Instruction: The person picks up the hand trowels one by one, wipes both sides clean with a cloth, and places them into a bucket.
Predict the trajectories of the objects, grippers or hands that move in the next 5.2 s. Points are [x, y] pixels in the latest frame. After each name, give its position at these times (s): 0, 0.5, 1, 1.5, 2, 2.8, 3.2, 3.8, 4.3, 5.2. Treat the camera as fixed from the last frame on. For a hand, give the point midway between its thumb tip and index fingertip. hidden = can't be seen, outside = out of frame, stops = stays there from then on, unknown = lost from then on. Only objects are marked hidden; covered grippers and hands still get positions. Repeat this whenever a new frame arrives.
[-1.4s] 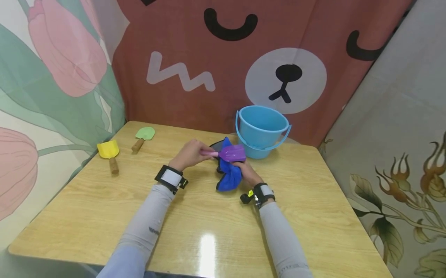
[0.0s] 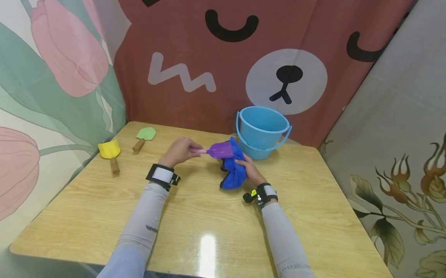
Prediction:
purple trowel with pink handle: [213, 151] [217, 148] [228, 151] [228, 152] [226, 152] [218, 149] [213, 143] [230, 119] [247, 117] [255, 119]
blue cloth: [234, 167] [231, 168] [228, 171] [229, 171] [230, 170] [237, 165] [248, 157] [283, 159] [284, 162] [282, 168]
left hand: [204, 153] [209, 150] [221, 153] [220, 154] [218, 155] [209, 152] [205, 146] [220, 124] [242, 121] [253, 120]
right hand: [236, 155] [234, 155] [231, 157] [233, 157] [235, 156] [239, 152] [252, 148] [286, 154] [290, 164] [289, 171]

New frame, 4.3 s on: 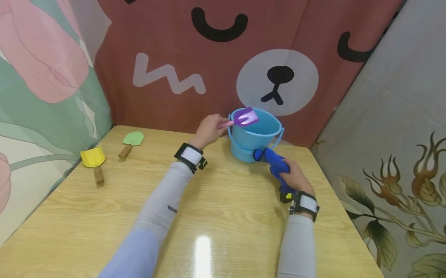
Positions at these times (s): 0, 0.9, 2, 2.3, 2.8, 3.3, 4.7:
blue cloth: [277, 165] [275, 170] [274, 170] [274, 170] [275, 170] [275, 169] [270, 178]
left hand: [233, 124] [244, 123] [250, 124] [250, 123] [230, 126] [174, 136] [89, 177]
right hand: [283, 167] [282, 174] [282, 174] [281, 174] [282, 173] [283, 173] [273, 180]

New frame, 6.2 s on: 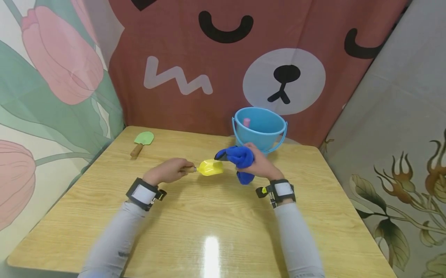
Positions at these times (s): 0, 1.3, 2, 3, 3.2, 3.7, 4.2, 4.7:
yellow trowel with wooden handle: [202, 168] [213, 158] [211, 157] [215, 160] [215, 160] [214, 163] [212, 163] [210, 162]
blue cloth: [240, 159] [226, 159] [224, 160] [233, 161] [236, 159] [236, 158] [225, 162] [224, 163]
left hand: [193, 171] [208, 165] [205, 164] [208, 162] [207, 162] [208, 167] stops
right hand: [239, 159] [224, 158] [225, 157] [234, 159] [237, 158] [238, 156] [230, 160] [230, 162]

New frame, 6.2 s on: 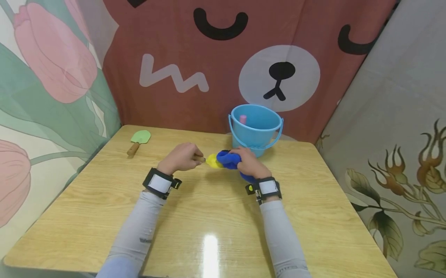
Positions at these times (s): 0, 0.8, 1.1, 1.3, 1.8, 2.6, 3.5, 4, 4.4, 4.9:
blue cloth: [231, 161] [240, 155] [237, 152] [233, 152] [221, 158] [222, 162] [229, 162] [232, 161] [239, 158] [236, 151]
right hand: [236, 159] [246, 155] [243, 151] [239, 151] [227, 157] [228, 161] [235, 161] [238, 160] [244, 158] [242, 152]

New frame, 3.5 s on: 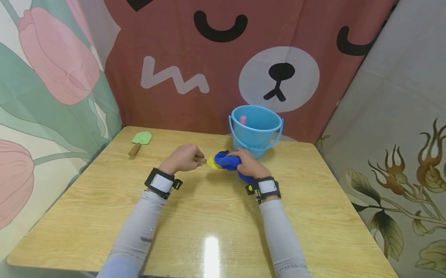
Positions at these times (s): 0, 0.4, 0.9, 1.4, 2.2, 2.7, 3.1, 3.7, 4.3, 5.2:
blue cloth: [229, 162] [232, 162] [239, 159] [236, 152] [220, 158] [220, 161] [223, 163] [228, 162] [235, 160] [234, 151]
right hand: [235, 161] [238, 161] [244, 158] [242, 152] [226, 158] [227, 161] [229, 162] [235, 162] [241, 160] [237, 150]

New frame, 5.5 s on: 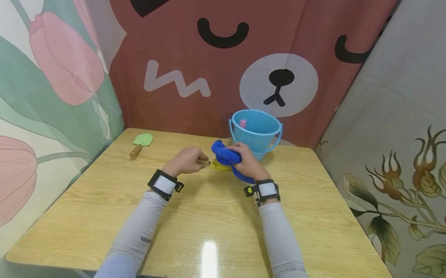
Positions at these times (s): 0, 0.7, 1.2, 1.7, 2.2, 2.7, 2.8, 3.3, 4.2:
yellow trowel with wooden handle: [214, 164] [209, 163] [208, 163] [211, 163] [208, 161] [201, 149] [201, 147] [213, 143] [224, 151]
blue cloth: [228, 156] [223, 163] [224, 164] [227, 163] [230, 162] [239, 161] [238, 164] [229, 164] [227, 166]
left hand: [210, 165] [209, 167] [206, 167] [206, 166] [203, 162] [195, 152] [194, 150] [206, 147] [217, 154]
right hand: [231, 156] [230, 163] [230, 165] [234, 164] [236, 164] [239, 157] [238, 156] [235, 148] [241, 144]

